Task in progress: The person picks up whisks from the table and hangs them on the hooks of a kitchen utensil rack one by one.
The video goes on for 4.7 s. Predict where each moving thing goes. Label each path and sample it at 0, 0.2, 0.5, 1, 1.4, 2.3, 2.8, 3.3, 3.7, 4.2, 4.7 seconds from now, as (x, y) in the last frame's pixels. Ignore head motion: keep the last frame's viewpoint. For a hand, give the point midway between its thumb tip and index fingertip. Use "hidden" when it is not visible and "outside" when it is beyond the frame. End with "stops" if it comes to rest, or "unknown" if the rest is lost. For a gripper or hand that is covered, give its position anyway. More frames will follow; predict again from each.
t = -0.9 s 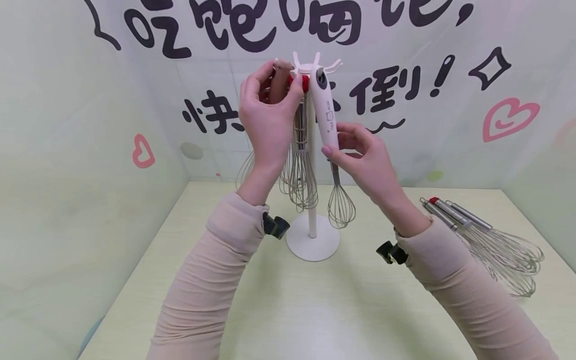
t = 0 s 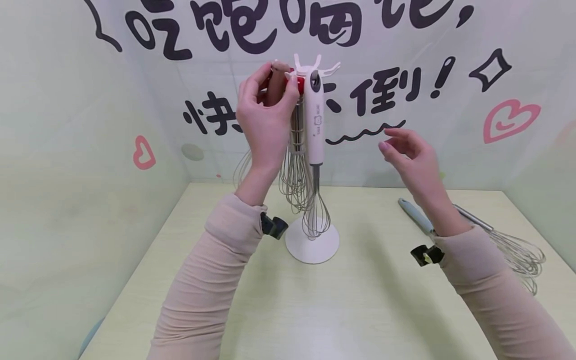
left hand: (276, 71) (275, 70) (272, 70) (271, 70) (274, 73) (288, 74) (290, 71) (292, 72) (292, 74) (291, 70) (291, 66)
right hand: (373, 138) (389, 142) (407, 150) (420, 166) (419, 179) (416, 205) (416, 214) (415, 220) (417, 225) stops

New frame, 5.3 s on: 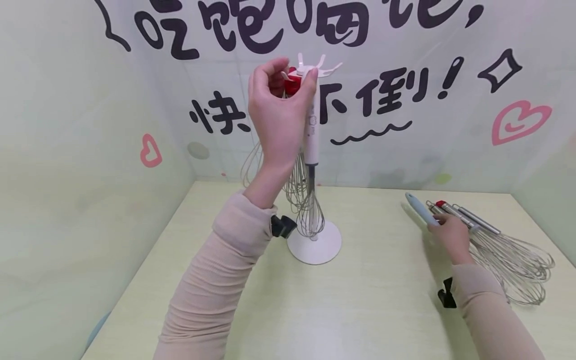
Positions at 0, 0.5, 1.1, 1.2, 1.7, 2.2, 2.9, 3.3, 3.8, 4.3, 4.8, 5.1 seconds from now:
blue-handled whisk: (434, 224) (426, 207) (413, 180) (410, 176) (396, 157) (388, 147) (376, 141) (371, 142) (366, 141) (360, 144) (352, 146) (347, 148)
left hand: (295, 67) (298, 72) (301, 78) stops
right hand: (423, 221) (412, 202) (399, 171) (396, 167) (382, 147) (373, 136) (359, 130) (354, 130) (351, 130) (344, 133) (339, 135) (334, 137)

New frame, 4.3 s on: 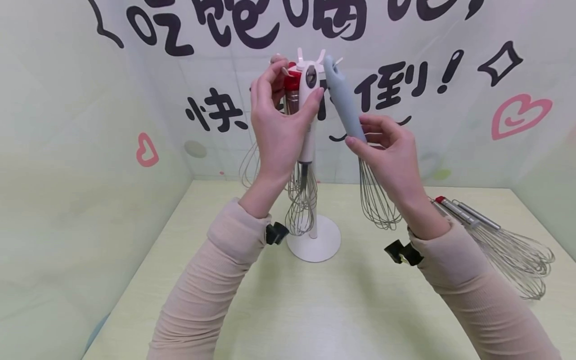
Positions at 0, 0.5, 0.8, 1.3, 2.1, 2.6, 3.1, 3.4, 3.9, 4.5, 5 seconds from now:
blue-handled whisk: (358, 141) (351, 143) (345, 144) (336, 145) (330, 145) (329, 145) (328, 145) (328, 145) (328, 145) (325, 146) (322, 147)
left hand: (297, 76) (297, 76) (297, 76) (297, 76) (296, 69) (295, 64) (294, 63) (295, 63) (293, 65) (287, 66) (284, 64)
right hand: (343, 129) (337, 132) (332, 134) (324, 138) (318, 142) (317, 143) (316, 143) (317, 143) (316, 143) (313, 144) (312, 144)

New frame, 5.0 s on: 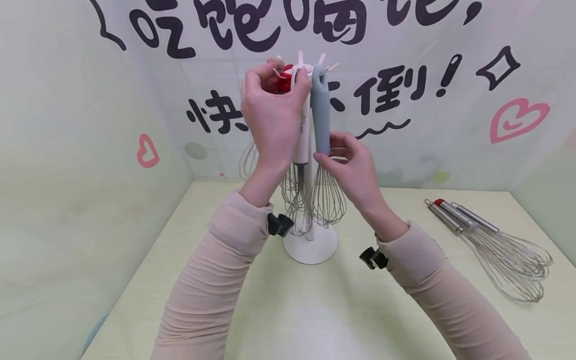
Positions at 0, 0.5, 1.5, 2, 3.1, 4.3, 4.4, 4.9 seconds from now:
right hand: (312, 146) (309, 148) (310, 147) (320, 149) (412, 163) (441, 200) (442, 201) (447, 208)

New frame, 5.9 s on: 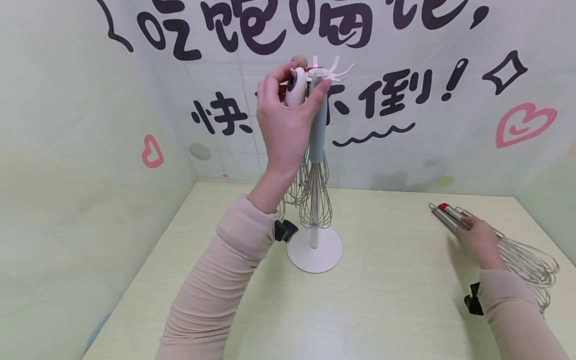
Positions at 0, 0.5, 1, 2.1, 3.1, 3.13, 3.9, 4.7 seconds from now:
steel whisk with thick handle and hanging loop: (462, 236) (461, 236) (459, 238) (457, 242) (439, 223) (438, 223) (419, 200) (399, 185)
left hand: (306, 74) (306, 73) (305, 74) (302, 77) (295, 77) (295, 77) (292, 77) (289, 75)
right hand: (450, 223) (449, 229) (446, 232) (439, 235) (420, 215) (419, 213) (402, 187) (385, 169)

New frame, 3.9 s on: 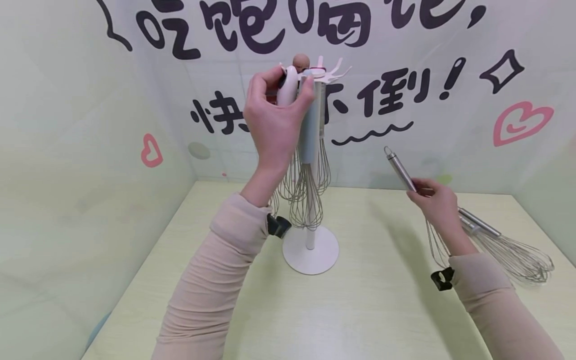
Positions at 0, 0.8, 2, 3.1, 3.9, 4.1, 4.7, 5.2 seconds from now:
steel whisk with thick handle and hanging loop: (417, 197) (399, 183) (371, 169) (353, 166) (345, 167) (342, 168) (327, 166) (325, 166)
right hand: (401, 185) (384, 168) (358, 155) (341, 153) (333, 156) (331, 156) (318, 157) (317, 157)

